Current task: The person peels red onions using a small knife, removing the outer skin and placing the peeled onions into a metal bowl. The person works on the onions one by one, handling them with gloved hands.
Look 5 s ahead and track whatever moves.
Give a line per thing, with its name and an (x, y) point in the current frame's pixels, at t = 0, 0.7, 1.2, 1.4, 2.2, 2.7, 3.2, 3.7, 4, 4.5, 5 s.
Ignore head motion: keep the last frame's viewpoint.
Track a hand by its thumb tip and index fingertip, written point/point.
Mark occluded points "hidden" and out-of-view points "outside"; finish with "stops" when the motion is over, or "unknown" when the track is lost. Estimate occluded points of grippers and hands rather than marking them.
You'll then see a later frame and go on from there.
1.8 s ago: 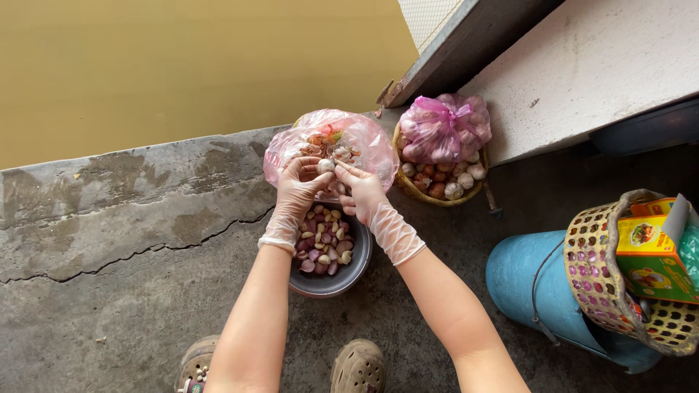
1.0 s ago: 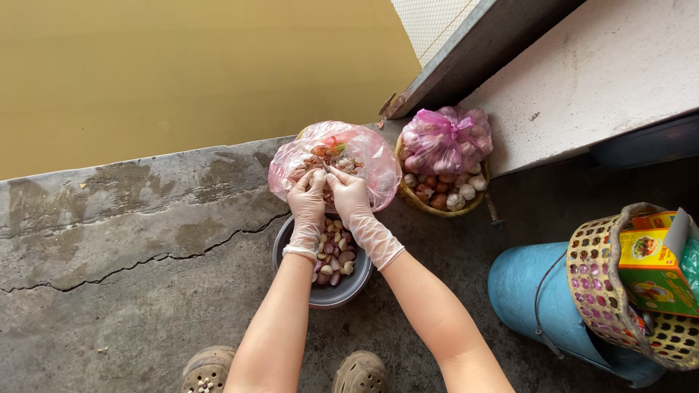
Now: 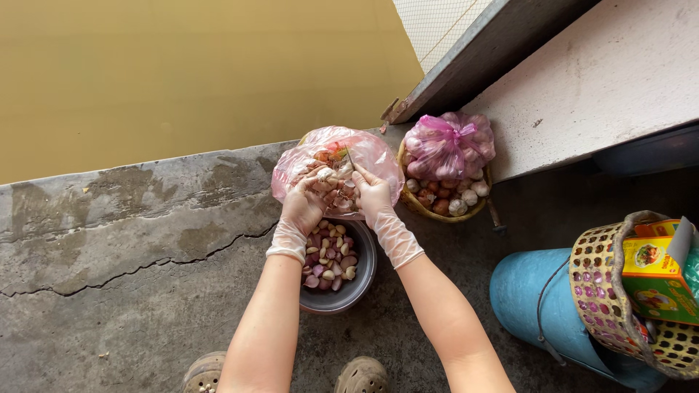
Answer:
small paring knife: (355, 174) (340, 184) (341, 186) (342, 188) (356, 180) (354, 166) (356, 168) (357, 167) (368, 158) (365, 170) (352, 171)
white garlic bulb: (323, 175) (321, 173) (326, 173) (325, 174) (341, 176) (345, 171) (346, 169) (346, 171) (354, 168) (350, 178) (338, 173)
left hand: (314, 177)/(327, 168) (316, 169)/(320, 166) (321, 172)/(324, 165) (322, 173)/(326, 164) (331, 174)/(332, 175) (344, 168)/(348, 176) (337, 171)/(345, 177) (343, 165)/(350, 175) (337, 158)/(351, 171) (339, 174)/(341, 176) (334, 171)/(334, 174)
right hand: (355, 174)/(354, 164) (349, 181)/(335, 174) (349, 184)/(340, 170) (348, 185)/(337, 172) (339, 184)/(343, 165) (349, 174)/(344, 174) (349, 171)/(344, 171) (350, 172)/(345, 173) (362, 162)/(352, 171) (353, 176)/(351, 171) (337, 184)/(341, 170)

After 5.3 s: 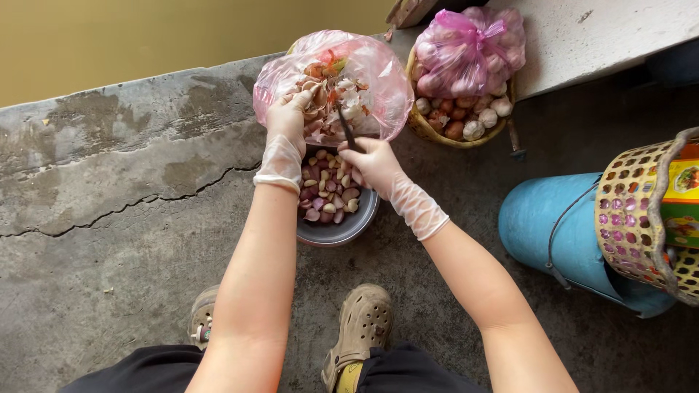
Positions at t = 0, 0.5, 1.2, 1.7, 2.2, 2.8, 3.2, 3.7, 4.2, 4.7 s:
small paring knife: (348, 134) (382, 96) hidden hidden (366, 96) (386, 99) (364, 101) (343, 114) (339, 111) (351, 107)
white garlic bulb: (346, 104) (361, 105) (447, 87) hidden hidden hidden hidden hidden hidden hidden
garlic clove: hidden hidden (343, 108) (323, 108) (333, 105) (329, 106) (344, 106) (331, 110) (332, 110) (335, 100)
left hand: (308, 91)/(307, 94) (346, 101)/(354, 107) (352, 104)/(354, 105) (329, 105)/(327, 105) (323, 107)/(328, 107) (330, 104)/(332, 105) (346, 102)/(347, 100) (335, 110)/(330, 105) (338, 110)/(336, 109) (329, 105)/(332, 96)
right hand: (341, 151)/(339, 152) (372, 92)/(365, 105) (438, 74)/(435, 89) (401, 94)/(399, 108) (351, 103)/(344, 109) (363, 101)/(361, 107) (349, 111)/(347, 108) (342, 120)/(344, 95) (341, 121)/(338, 106) (358, 106)/(348, 108)

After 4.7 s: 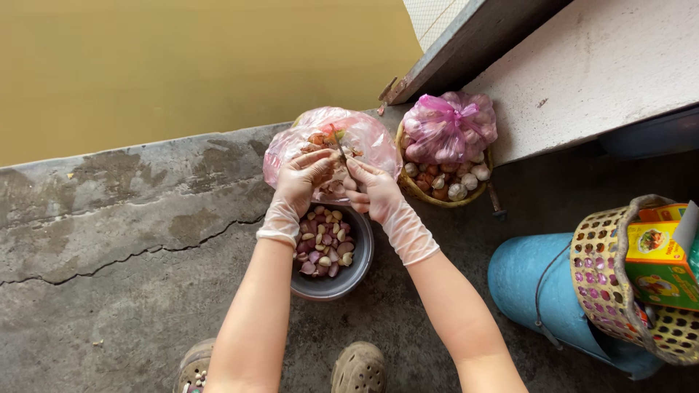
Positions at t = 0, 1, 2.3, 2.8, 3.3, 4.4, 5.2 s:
small paring knife: (346, 163) (364, 157) (361, 171) (356, 161) (343, 171) (335, 163) (345, 175)
garlic clove: (332, 156) (325, 157) (319, 162) (328, 197) hidden hidden hidden
left hand: (326, 160)/(329, 153) (320, 160)/(324, 152) (319, 161)/(327, 158) (339, 191)/(335, 203) (319, 163)/(320, 150) (327, 157)/(325, 152) (313, 166)/(313, 165)
right hand: (352, 162)/(343, 163) (368, 158)/(360, 159) (359, 159)/(350, 150) (360, 160)/(348, 164) (347, 174)/(335, 159) (337, 169)/(331, 154) (342, 172)/(342, 170)

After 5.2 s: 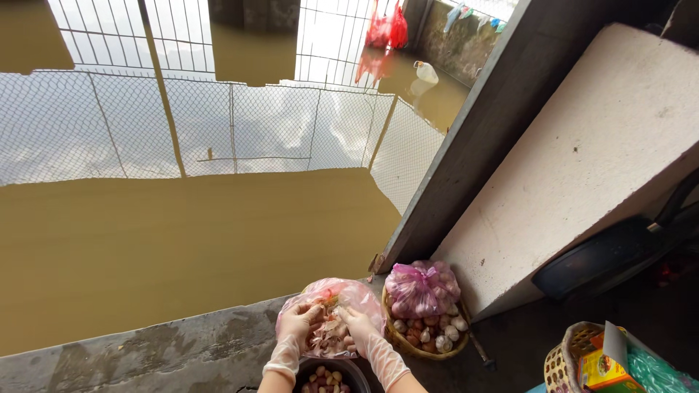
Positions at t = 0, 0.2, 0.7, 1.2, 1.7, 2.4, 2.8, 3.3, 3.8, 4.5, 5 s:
small paring knife: (344, 313) (340, 309) (342, 309) (353, 300) (349, 295) (351, 293) (354, 297) (332, 307) (333, 308) (338, 303) (342, 300)
garlic clove: (318, 308) (325, 316) (323, 315) (316, 315) (323, 298) (326, 309) (326, 320) hidden hidden hidden hidden
left hand: (318, 307)/(317, 307) (326, 314)/(325, 312) (322, 314)/(323, 311) (314, 311)/(318, 309) (319, 298)/(318, 293) (325, 308)/(326, 305) (323, 330)/(328, 312) (325, 306)/(321, 296) (322, 303)/(322, 298) (321, 300)/(325, 293) (322, 298)/(324, 292)
right hand: (341, 310)/(342, 309) (324, 313)/(328, 314) (332, 314)/(330, 316) (341, 303)/(339, 305) (342, 299)/(344, 292) (341, 299)/(340, 299) (353, 305)/(353, 282) (329, 314)/(326, 297) (332, 316)/(327, 296) (338, 305)/(330, 295) (339, 297)/(334, 288)

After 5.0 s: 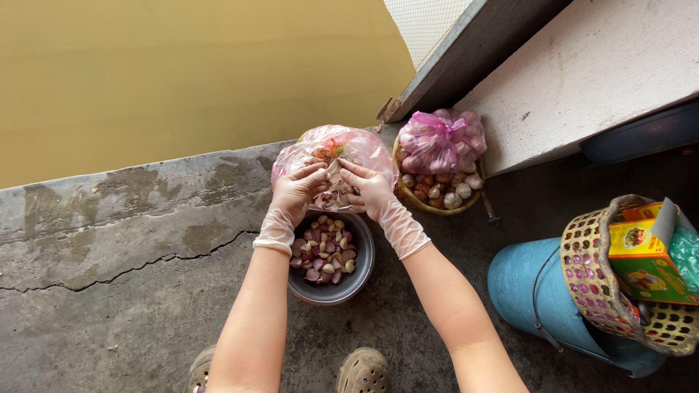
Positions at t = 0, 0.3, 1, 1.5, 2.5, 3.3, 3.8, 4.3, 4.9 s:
small paring knife: (345, 175) (355, 169) (339, 177) (333, 171) (348, 158) (409, 170) (445, 177) (363, 164) (345, 166)
white garlic bulb: hidden hidden hidden hidden hidden hidden (423, 180) (342, 170) (333, 168)
garlic clove: (325, 169) (321, 167) (325, 168) (325, 165) (316, 207) hidden hidden hidden hidden
left hand: (322, 172)/(324, 165) (316, 170)/(321, 160) (317, 168)/(319, 163) (319, 168)/(323, 160) (319, 207)/(318, 202) (293, 164)/(301, 162) (327, 167)/(331, 164) (336, 164)/(340, 164) (333, 164)/(331, 162)
right hand: (343, 172)/(336, 161) (352, 168)/(350, 157) (336, 179)/(326, 168) (343, 174)/(330, 164) (343, 161)/(343, 174) (432, 182)/(441, 186) (426, 179)/(426, 181) (352, 169)/(351, 163) (335, 171)/(337, 169)

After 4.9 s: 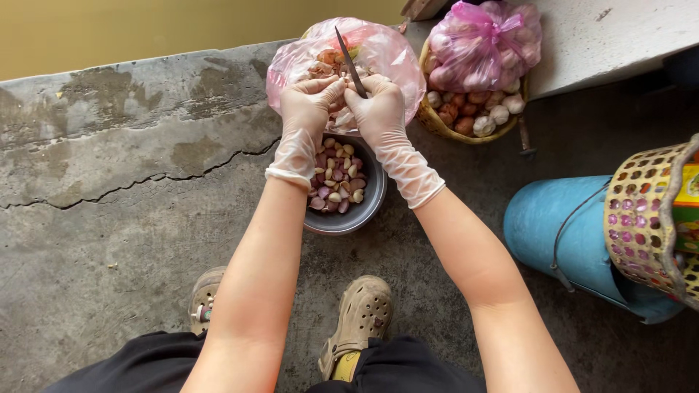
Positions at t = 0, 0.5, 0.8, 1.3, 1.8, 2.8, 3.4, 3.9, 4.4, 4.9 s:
small paring knife: (358, 84) (354, 86) (375, 77) (371, 81) (379, 82) (377, 79) (374, 76) (357, 88) (346, 101) (347, 100)
white garlic bulb: (343, 86) (340, 89) (344, 84) (350, 93) (329, 92) (337, 91) (331, 92) (321, 89) stops
left hand: (343, 82)/(341, 79) (336, 82)/(337, 86) (340, 91)/(337, 80) (339, 91)/(346, 90) (334, 86)/(336, 80) (350, 96)/(349, 68) (336, 88)/(338, 85) (325, 93)/(320, 79) (319, 90)/(317, 83) (320, 84)/(322, 80)
right hand: (346, 91)/(349, 88) (341, 91)/(345, 91) (358, 84)/(355, 79) (355, 85)/(349, 89) (363, 82)/(356, 87) (358, 82)/(355, 89) (355, 77)/(352, 85) (354, 89)/(349, 70) (342, 104)/(331, 90) (347, 99)/(334, 85)

